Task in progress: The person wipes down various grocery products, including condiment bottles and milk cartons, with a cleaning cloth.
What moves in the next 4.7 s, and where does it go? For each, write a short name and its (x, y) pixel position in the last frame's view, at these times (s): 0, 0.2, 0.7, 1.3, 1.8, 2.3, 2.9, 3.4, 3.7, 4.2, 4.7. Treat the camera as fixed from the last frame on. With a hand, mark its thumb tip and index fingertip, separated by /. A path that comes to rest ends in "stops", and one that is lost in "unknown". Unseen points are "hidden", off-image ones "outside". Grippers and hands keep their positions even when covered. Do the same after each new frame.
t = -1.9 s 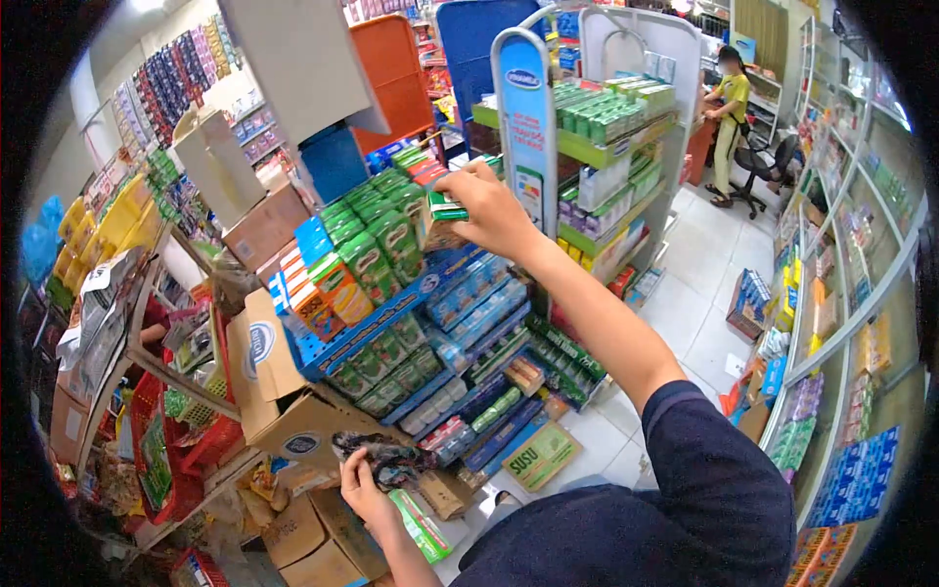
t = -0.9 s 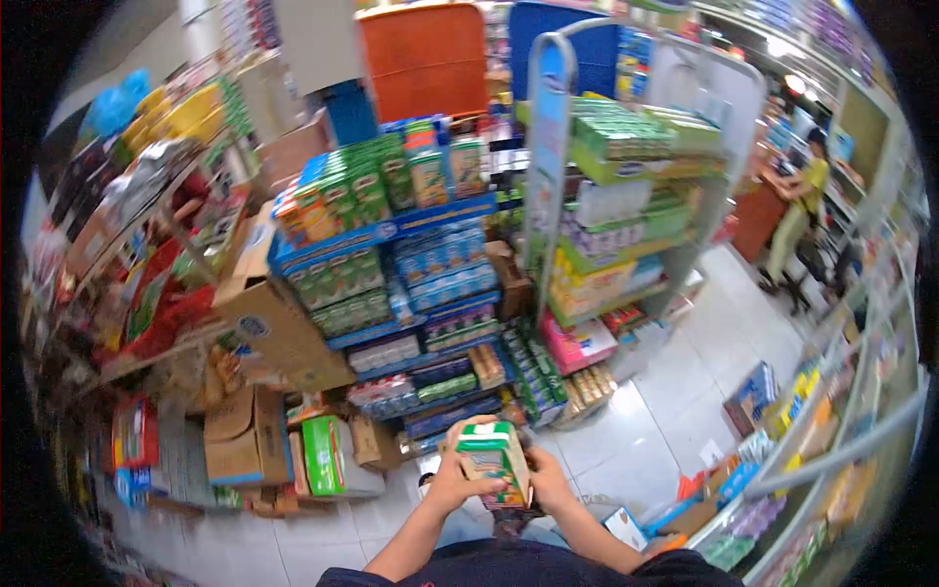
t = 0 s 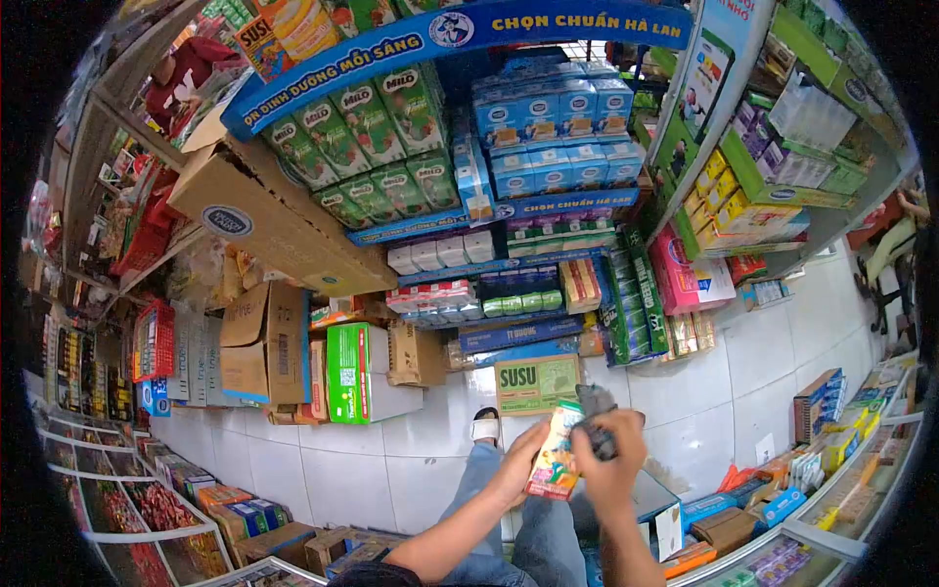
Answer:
green and cream milk carton pack: (556, 452) (549, 440) (576, 470) (530, 504) (435, 494) (261, 412) (209, 388) (272, 501) (353, 578) outside outside
dark patterned cleaning cloth: (597, 418) (576, 428) (621, 439) (533, 522) (400, 491) (201, 392) (204, 435) (245, 533) outside outside outside
left hand: (539, 423)/(560, 419) (530, 417)/(552, 414) (545, 438)/(568, 434) (502, 479)/(523, 455) (407, 481)/(439, 466) (238, 402)/(263, 387) (190, 389)/(214, 370) (233, 477)/(266, 462) (303, 552)/(349, 542) outside/(446, 569) outside/(490, 574)
right hand: (574, 440)/(590, 431) (561, 447)/(578, 438) (592, 454)/(610, 449) (511, 516)/(535, 499) (381, 479)/(382, 470) (201, 395)/(196, 385) (204, 415)/(182, 403) (245, 520)/(214, 507) outside outside outside

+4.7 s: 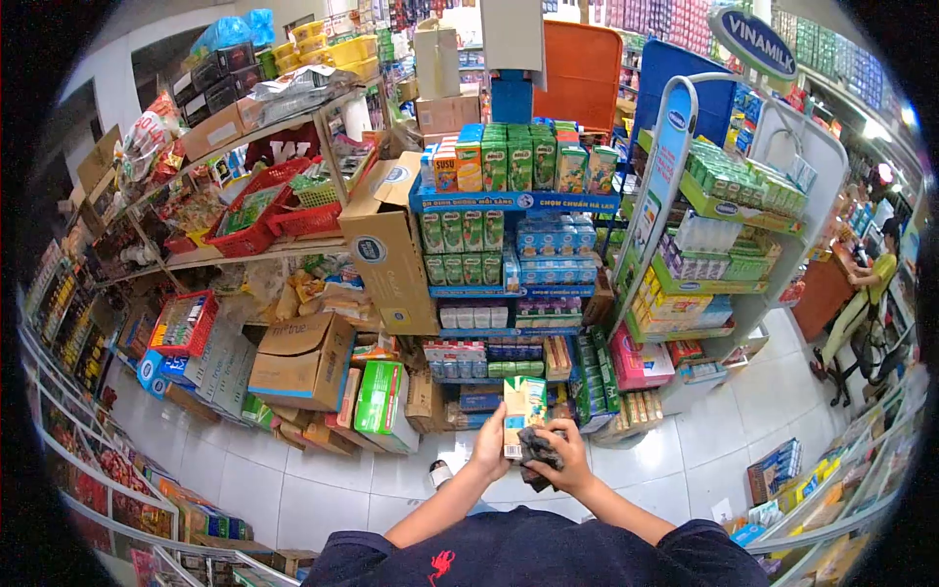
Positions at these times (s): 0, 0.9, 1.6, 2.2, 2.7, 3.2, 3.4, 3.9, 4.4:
green and cream milk carton pack: (524, 417) (561, 429) (569, 437) (571, 427) (528, 411) (542, 399) (570, 412) (588, 403) (625, 422)
dark patterned cleaning cloth: (540, 452) (594, 419) (606, 428) (591, 431) (561, 400) (570, 442) (596, 435) (620, 433) (656, 438)
left hand: (499, 402)/(526, 399) (539, 398)/(561, 405) (559, 405)/(570, 413) (577, 416)/(575, 402) (518, 387)/(529, 385) (544, 387)/(555, 371) (562, 394)/(578, 384) (590, 387)/(608, 376) (626, 401)/(640, 393)
right hand: (525, 464)/(536, 432) (578, 418)/(585, 401) (587, 431)/(597, 413) (590, 423)/(601, 408) (550, 401)/(558, 384) (567, 419)/(576, 405) (593, 403)/(601, 392) (612, 428)/(623, 413) (651, 423)/(665, 406)

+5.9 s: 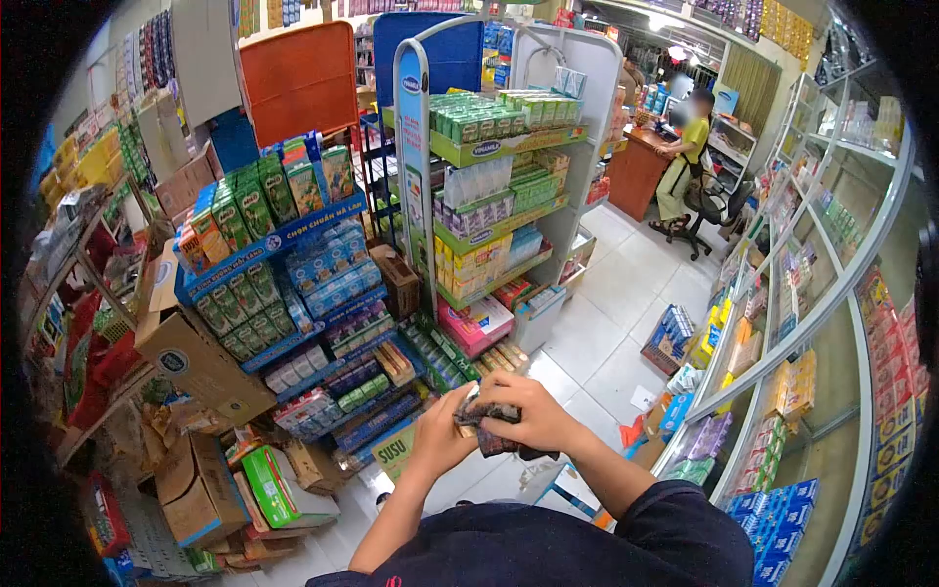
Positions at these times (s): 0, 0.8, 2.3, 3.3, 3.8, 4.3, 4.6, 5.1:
green and cream milk carton pack: (469, 411) (485, 412) (342, 371) (284, 202) stops
dark patterned cleaning cloth: (496, 429) (532, 404) (486, 432) (422, 353) (260, 341) (293, 542) (244, 532) (218, 399)
green and cream milk carton pack: (337, 173) (337, 173) (337, 173) (337, 173) (337, 173) (339, 164) (354, 118) (233, 371)
left hand: (484, 430)/(471, 385) (494, 436)/(485, 388) (349, 373)/(320, 342) (274, 196)/(268, 174) (263, 368)/(256, 353) (286, 533)/(278, 541) (244, 525)/(242, 522) (222, 409)/(217, 399)
right hand: (489, 418)/(481, 398) (512, 394)/(508, 376) (502, 374)/(482, 373) (430, 304)/(426, 306) (292, 229)/(293, 216) (348, 169)/(335, 143) (353, 117)/(367, 92) (226, 379)/(218, 361)

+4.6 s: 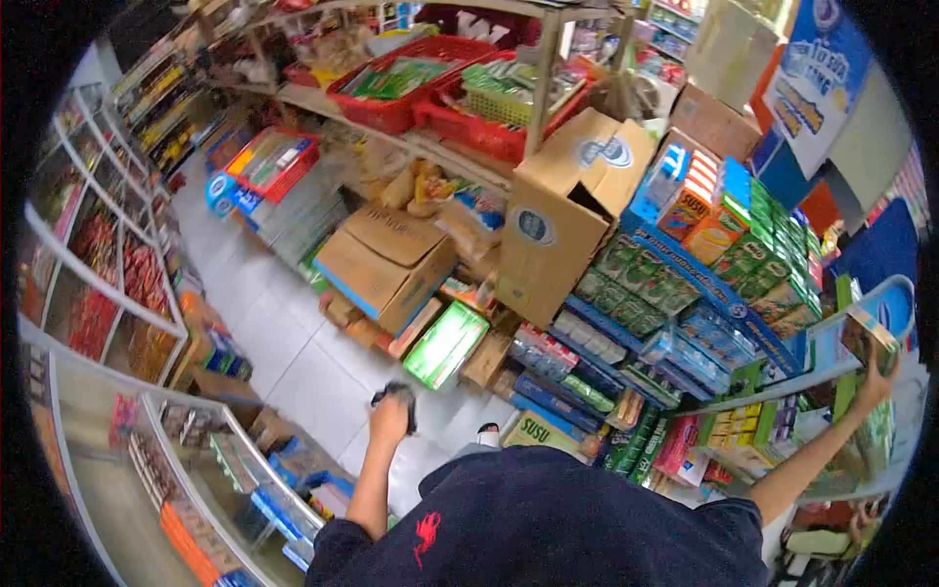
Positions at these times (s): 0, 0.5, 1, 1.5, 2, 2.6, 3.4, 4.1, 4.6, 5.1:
dark patterned cleaning cloth: (396, 402) (554, 356) (473, 333) (505, 280) (541, 303) (553, 323) (581, 351) (581, 418) (690, 518) (718, 560)
green and cream milk carton pack: (869, 340) (598, 364) (546, 300) (539, 281) (589, 293) (593, 314) (630, 337) (641, 386) (693, 515) (706, 571)
left hand: (405, 402)/(405, 392) (547, 370)/(551, 352) (520, 294)/(523, 287) (501, 280)/(505, 272) (543, 305)/(541, 297) (567, 323)/(557, 315) (584, 356)/(580, 350) (606, 387)/(608, 379) (698, 521)/(699, 510) (725, 560)/(730, 553)
right hand: (871, 343)/(890, 340) (594, 379)/(604, 345) (533, 300)/(554, 276) (519, 283)/(541, 258) (573, 302)/(593, 271) (591, 325)/(597, 292) (652, 344)/(649, 310) (670, 388)/(666, 342) (752, 503)/(735, 483) (751, 570)/(748, 555)

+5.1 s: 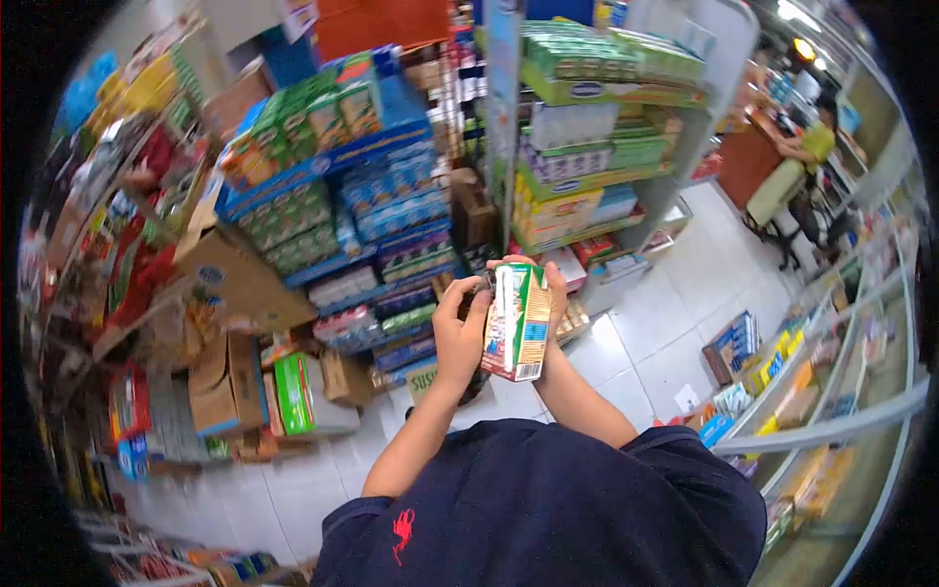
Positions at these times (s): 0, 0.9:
green and cream milk carton pack: (516, 320) (554, 311)
left hand: (481, 293)/(480, 282) (556, 316)/(552, 286)
right hand: (551, 264)/(509, 261) (568, 264)/(564, 253)

